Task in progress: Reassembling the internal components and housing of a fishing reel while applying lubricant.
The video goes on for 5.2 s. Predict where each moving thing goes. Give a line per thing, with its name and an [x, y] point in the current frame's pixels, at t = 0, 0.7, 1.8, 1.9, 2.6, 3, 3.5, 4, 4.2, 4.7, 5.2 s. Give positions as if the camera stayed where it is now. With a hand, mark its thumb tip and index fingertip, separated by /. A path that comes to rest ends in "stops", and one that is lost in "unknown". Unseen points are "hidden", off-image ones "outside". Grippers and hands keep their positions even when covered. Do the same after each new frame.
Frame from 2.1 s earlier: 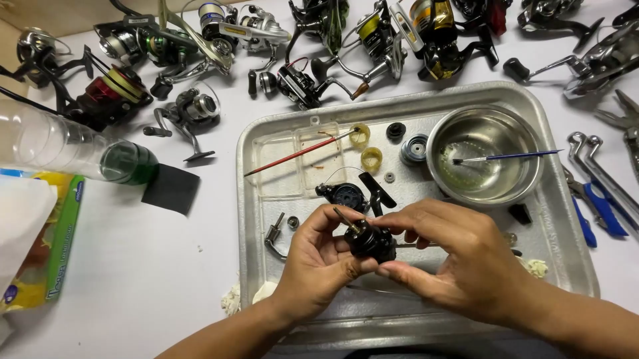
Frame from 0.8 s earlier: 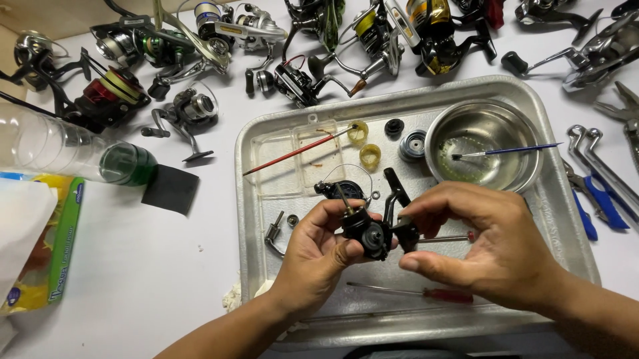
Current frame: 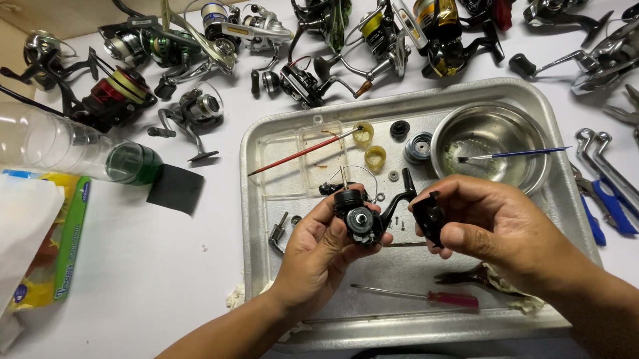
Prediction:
black fishing reel body: [361, 221] [331, 208] [338, 206] [338, 207] [357, 215] [389, 244] [397, 248] stops
black reel side cover: [427, 219] [419, 227] [411, 263] [408, 271] [386, 267] hidden hidden hidden hidden hidden hidden
left hand: [339, 223]/[361, 191] [314, 220]/[318, 178] [321, 217]/[319, 180] [321, 217]/[320, 181] [348, 228]/[341, 194] [383, 263]/[366, 226] [389, 274]/[370, 235] [389, 279]/[370, 240] [383, 272]/[371, 239] [385, 274]/[370, 244] [376, 266]/[372, 240]
right hand: [445, 235]/[415, 211] [441, 233]/[410, 214] [422, 263]/[395, 249] [417, 270]/[392, 260] [403, 258]/[396, 239] [402, 275]/[397, 206] [411, 274]/[409, 220] [412, 276]/[416, 226] stops

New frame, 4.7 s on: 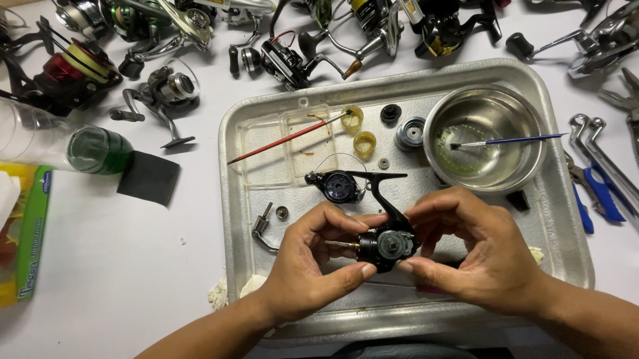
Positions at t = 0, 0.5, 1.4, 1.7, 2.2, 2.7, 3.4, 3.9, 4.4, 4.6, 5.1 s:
black fishing reel body: [389, 245] [390, 243] [391, 245] [402, 258] [408, 265] [410, 264] [413, 263] [408, 260] [405, 259] [405, 259] [399, 258]
left hand: [374, 270]/[359, 238] [366, 263]/[361, 234] [364, 260]/[363, 230] [373, 269]/[376, 241] [379, 275]/[385, 245] [384, 277]/[388, 246] [385, 279]/[392, 244] [386, 281]/[388, 244] [384, 281]/[386, 244] [385, 283]/[387, 241] [386, 287]/[388, 246]
right hand: [403, 268]/[408, 214] [406, 267]/[411, 218] [425, 237]/[408, 208] [424, 223]/[399, 217] [420, 226]/[402, 243] [418, 223]/[406, 240] [423, 225]/[407, 240] [429, 233]/[411, 241] [428, 227]/[408, 234] [427, 227]/[409, 234] [428, 233]/[409, 238]

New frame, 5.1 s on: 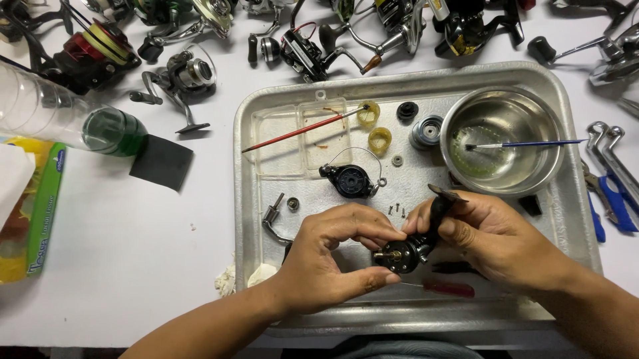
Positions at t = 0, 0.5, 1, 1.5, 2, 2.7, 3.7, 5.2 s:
black fishing reel body: [411, 250] [411, 258] [415, 250] [418, 252] [421, 254] stops

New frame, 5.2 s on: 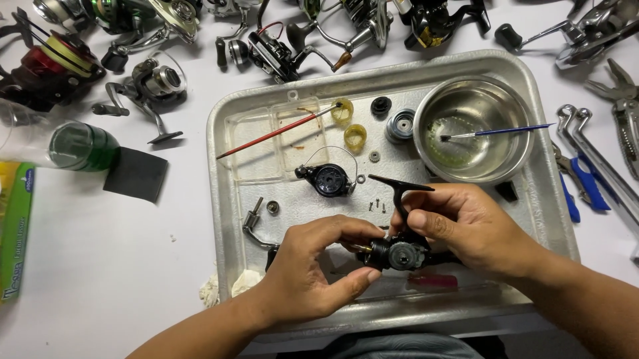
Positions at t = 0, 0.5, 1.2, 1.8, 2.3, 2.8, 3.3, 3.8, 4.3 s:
black fishing reel body: [401, 253] [398, 254] [363, 239] [368, 246] [371, 254] [370, 258] stops
left hand: [378, 271]/[381, 236] [370, 268]/[375, 222] [338, 227]/[346, 201] [339, 238]/[366, 207] [347, 267]/[350, 228] [364, 282]/[356, 236] [366, 281]/[360, 238] [366, 279]/[361, 239] [365, 273]/[360, 237]
right hand: [409, 217]/[396, 220] [419, 225]/[397, 225] [418, 229]/[397, 213] [418, 226]/[397, 210] [414, 223]/[416, 207] [391, 260]/[390, 243] [384, 262]/[388, 249] [386, 261]/[389, 251] [390, 263]/[389, 251]

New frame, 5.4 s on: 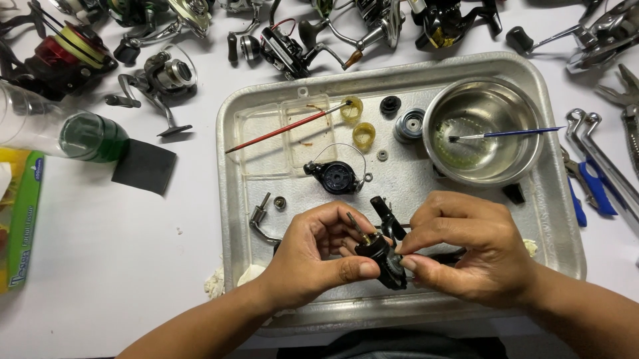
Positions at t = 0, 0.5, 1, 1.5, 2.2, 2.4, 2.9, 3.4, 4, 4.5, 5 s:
black fishing reel body: [384, 258] [385, 255] [390, 251] [386, 236] [393, 241] [394, 243] [397, 236] [369, 208] [213, 136] [222, 204] [231, 227]
left hand: [378, 270]/[370, 237] [378, 268]/[372, 235] [375, 262]/[374, 226] [362, 245]/[366, 209] [372, 262]/[359, 222] [373, 266]/[359, 223] [376, 255]/[378, 217] [344, 232]/[341, 193] [177, 167]/[177, 137] [189, 227]/[187, 202] [200, 251]/[200, 219]
right hand: [404, 260]/[400, 252] [405, 258]/[402, 252] [406, 258]/[404, 239] [473, 200]/[458, 230] [401, 270]/[393, 200] [403, 272]/[397, 205] [402, 266]/[400, 215] [468, 227]/[442, 240] [417, 225]/[419, 222] [451, 189]/[440, 178] [410, 165]/[411, 155]

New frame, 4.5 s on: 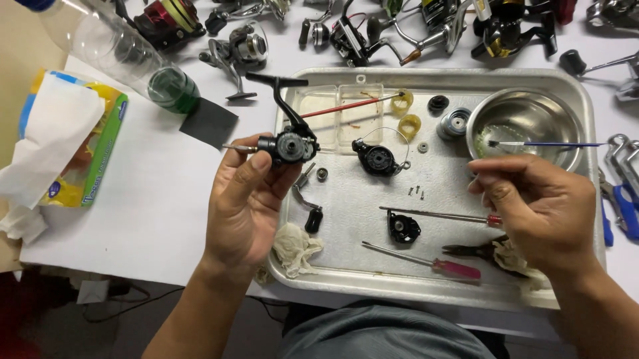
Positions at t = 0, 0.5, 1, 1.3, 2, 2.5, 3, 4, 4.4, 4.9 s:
black fishing reel body: [290, 148] [291, 171] [334, 179] [340, 169] [399, 149] [401, 158] [405, 193] [408, 200] stops
red-handled paintbrush: [339, 108] [339, 108] [339, 108] [337, 115] [564, 53] [576, 149] [554, 204] [537, 213] [531, 213] [519, 224]
left hand: [262, 160]/[261, 142] [265, 182]/[265, 160] [309, 183]/[314, 163] [316, 171]/[323, 152] [380, 146]/[384, 134] [382, 150]/[390, 140] [387, 193]/[382, 173] [395, 207]/[386, 183] [397, 209]/[388, 185] [385, 196]/[380, 181]
right hand: [485, 175]/[477, 165] [454, 143]/[456, 136] [344, 105]/[351, 96] [367, 119]/[361, 100] [556, 66]/[549, 75] [569, 151]/[575, 141] [532, 202]/[549, 189] [493, 206]/[505, 195] [484, 207]/[492, 198] [487, 220]/[497, 205]

